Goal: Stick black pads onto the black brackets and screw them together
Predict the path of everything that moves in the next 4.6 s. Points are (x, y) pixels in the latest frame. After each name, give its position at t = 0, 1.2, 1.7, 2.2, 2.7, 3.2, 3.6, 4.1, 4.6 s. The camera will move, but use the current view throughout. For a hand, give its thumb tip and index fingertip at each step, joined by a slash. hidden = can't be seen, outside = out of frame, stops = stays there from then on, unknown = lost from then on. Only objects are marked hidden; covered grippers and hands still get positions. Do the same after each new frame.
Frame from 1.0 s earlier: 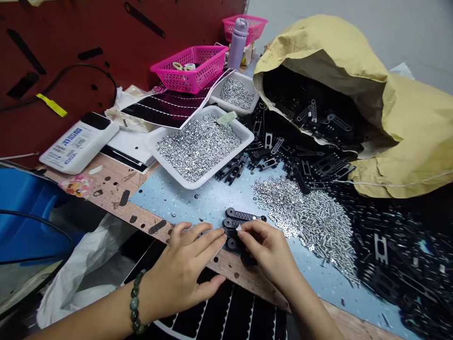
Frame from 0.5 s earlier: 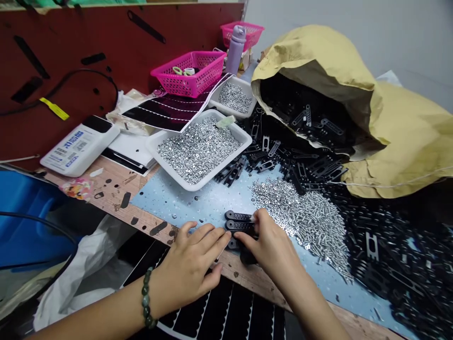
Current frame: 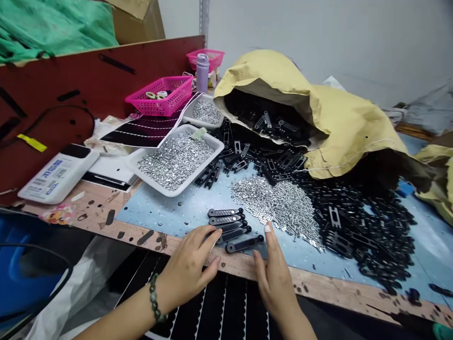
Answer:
black adhesive pad: hidden (298, 328) (321, 323) (289, 297) (224, 219) (222, 220) (213, 229) (219, 212) (220, 212)
left hand: (215, 253)/(223, 231) (278, 314)/(300, 313) (315, 326)/(311, 334) (279, 297)/(296, 283) (210, 238)/(219, 224) (212, 239)/(220, 222) (209, 239)/(220, 224) (207, 230)/(218, 215) (207, 230)/(220, 213)
right hand: (256, 250)/(264, 225) (293, 323)/(290, 310) (336, 339)/(325, 326) (304, 308)/(303, 315) (233, 210)/(237, 221) (229, 213)/(234, 224) (222, 225)/(218, 222) (225, 209)/(225, 214) (227, 209)/(230, 205)

